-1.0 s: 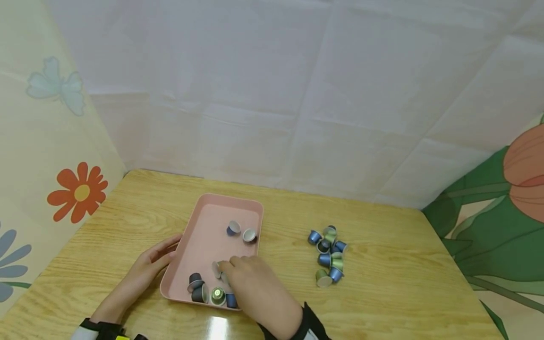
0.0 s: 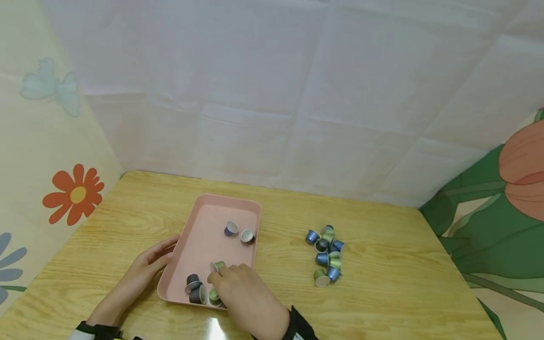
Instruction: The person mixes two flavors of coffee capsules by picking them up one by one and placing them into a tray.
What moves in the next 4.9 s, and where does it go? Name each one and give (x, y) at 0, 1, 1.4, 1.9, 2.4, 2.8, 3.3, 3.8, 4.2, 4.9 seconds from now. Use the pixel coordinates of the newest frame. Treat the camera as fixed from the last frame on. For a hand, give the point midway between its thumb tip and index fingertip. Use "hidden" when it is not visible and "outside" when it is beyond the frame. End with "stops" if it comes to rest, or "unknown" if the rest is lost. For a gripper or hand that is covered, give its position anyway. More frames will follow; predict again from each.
green coffee capsule: (321, 278) (321, 278) (321, 278) (321, 278) (321, 278) (321, 278) (318, 278) (313, 276) (306, 277) (285, 262)
right hand: (229, 292) (239, 275) (242, 273) (272, 275) (309, 280) (322, 279) (326, 280) (321, 279) (314, 278) (292, 266)

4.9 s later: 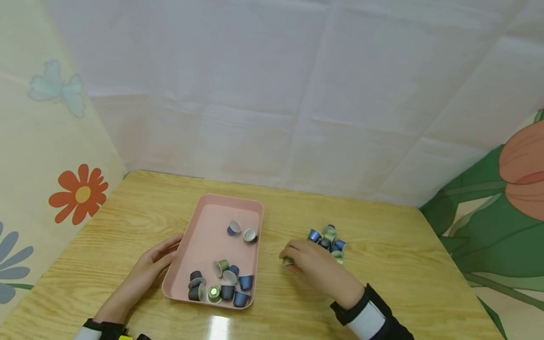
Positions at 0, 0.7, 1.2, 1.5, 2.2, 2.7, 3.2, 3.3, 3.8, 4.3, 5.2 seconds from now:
green coffee capsule: (288, 261) (261, 250) (240, 245) (229, 248) (225, 259) (227, 261) (231, 259) (232, 259) stops
right hand: (294, 265) (267, 254) (246, 249) (236, 252) (234, 261) (235, 261) (235, 259) (236, 259) (251, 258) (274, 253) (323, 256)

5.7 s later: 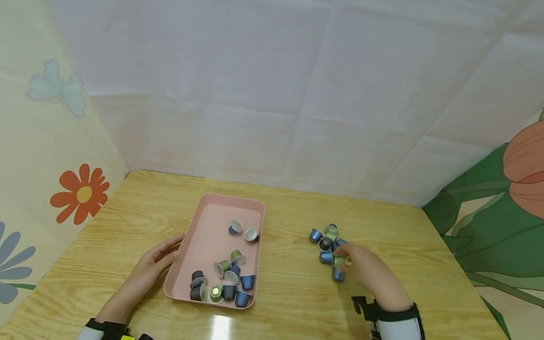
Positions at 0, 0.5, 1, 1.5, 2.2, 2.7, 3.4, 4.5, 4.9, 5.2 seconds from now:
green coffee capsule: (339, 262) (342, 263) (347, 264) (346, 264) (349, 264) (348, 258) (323, 254) (273, 248) hidden hidden
right hand: (347, 263) (353, 264) (360, 263) (359, 266) (359, 267) (357, 260) (332, 254) (284, 247) (272, 248) (263, 255)

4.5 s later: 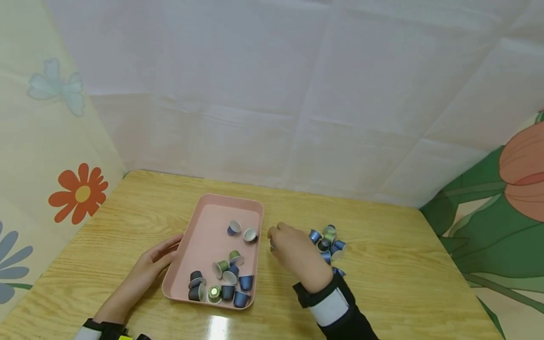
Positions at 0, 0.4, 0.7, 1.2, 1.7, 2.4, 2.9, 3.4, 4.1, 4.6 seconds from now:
green coffee capsule: (272, 248) hidden hidden hidden hidden (220, 278) stops
right hand: (283, 247) (270, 248) (262, 256) (251, 266) (240, 273) (238, 274) (236, 274) (244, 271) (283, 254) (302, 251)

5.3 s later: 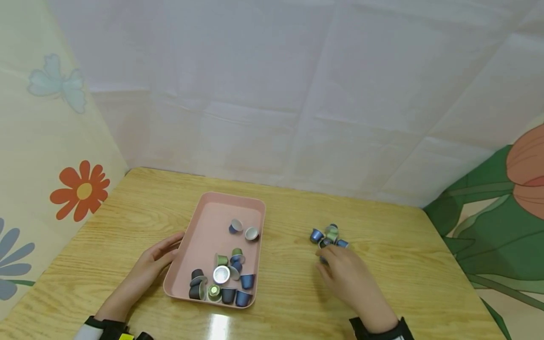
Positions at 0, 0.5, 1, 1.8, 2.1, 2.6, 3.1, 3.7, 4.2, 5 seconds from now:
blue coffee capsule: (339, 274) (339, 274) (337, 276) (337, 277) (337, 277) (329, 278) (315, 276) (293, 266) (275, 257) (249, 253)
right hand: (329, 263) (337, 269) (341, 276) (343, 280) (344, 280) (337, 280) (322, 277) (301, 267) (282, 259) (256, 255)

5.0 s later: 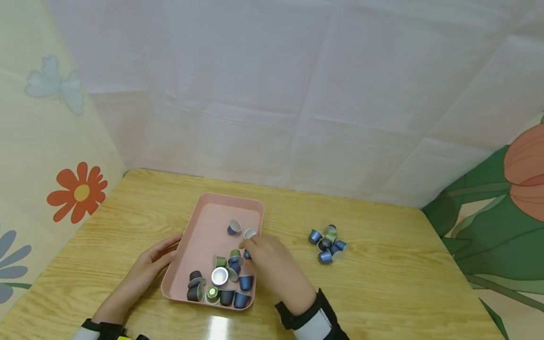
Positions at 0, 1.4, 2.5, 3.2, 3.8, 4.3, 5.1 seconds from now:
blue coffee capsule: (247, 254) (224, 278) stops
black coffee capsule: (324, 244) (324, 244) (324, 244) (324, 244) (324, 244) (321, 246) (313, 248)
right hand: (255, 256) (234, 277) (276, 249) (315, 246) (334, 248) (331, 254) (325, 259)

